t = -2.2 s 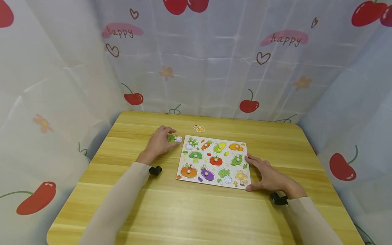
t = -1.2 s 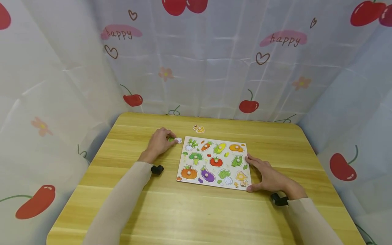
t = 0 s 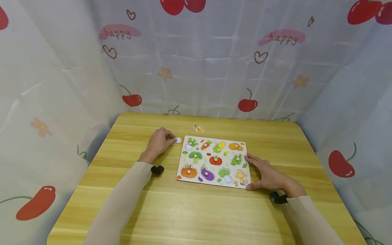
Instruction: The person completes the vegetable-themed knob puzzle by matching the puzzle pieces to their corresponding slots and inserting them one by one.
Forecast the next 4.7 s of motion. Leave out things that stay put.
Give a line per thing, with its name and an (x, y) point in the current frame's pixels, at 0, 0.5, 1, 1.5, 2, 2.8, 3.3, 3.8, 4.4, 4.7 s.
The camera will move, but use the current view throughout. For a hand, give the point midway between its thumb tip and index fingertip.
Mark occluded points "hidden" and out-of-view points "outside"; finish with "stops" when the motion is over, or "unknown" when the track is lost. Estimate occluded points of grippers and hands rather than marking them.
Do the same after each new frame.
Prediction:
green and white cabbage puzzle piece: (176, 140) (176, 140) (176, 140) (179, 138) (187, 137) (203, 149) (207, 157) (215, 166) (223, 175) (224, 176)
left hand: (177, 140) (177, 140) (177, 139) (180, 138) (189, 138) (205, 149) (210, 157) (219, 167) (226, 174) (228, 175)

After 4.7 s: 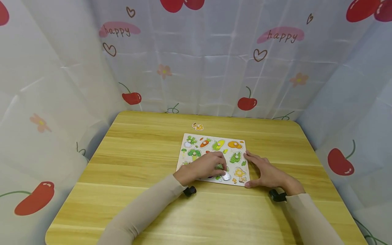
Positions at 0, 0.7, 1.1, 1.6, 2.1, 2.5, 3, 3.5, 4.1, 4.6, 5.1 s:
orange mushroom puzzle piece: (198, 127) (198, 127) (198, 127) (198, 127) (198, 127) (198, 127) (200, 127) (190, 126) (179, 133) stops
left hand: (227, 173) (229, 174) (229, 174) (229, 173) (227, 160) (214, 141) (203, 133) (192, 133) (181, 135) (179, 135) (178, 133)

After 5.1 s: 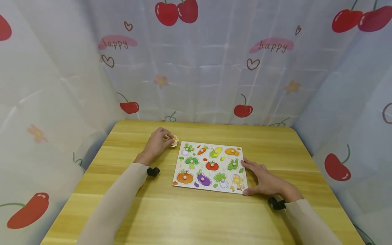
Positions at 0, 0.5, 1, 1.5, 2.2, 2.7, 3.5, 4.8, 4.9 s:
orange mushroom puzzle piece: (174, 142) (183, 144) (194, 151) (203, 158) (216, 168) (226, 175) (237, 182) stops
left hand: (175, 140) (185, 144) (196, 151) (205, 157) (218, 165) (228, 172) (239, 178) (240, 182) (240, 182)

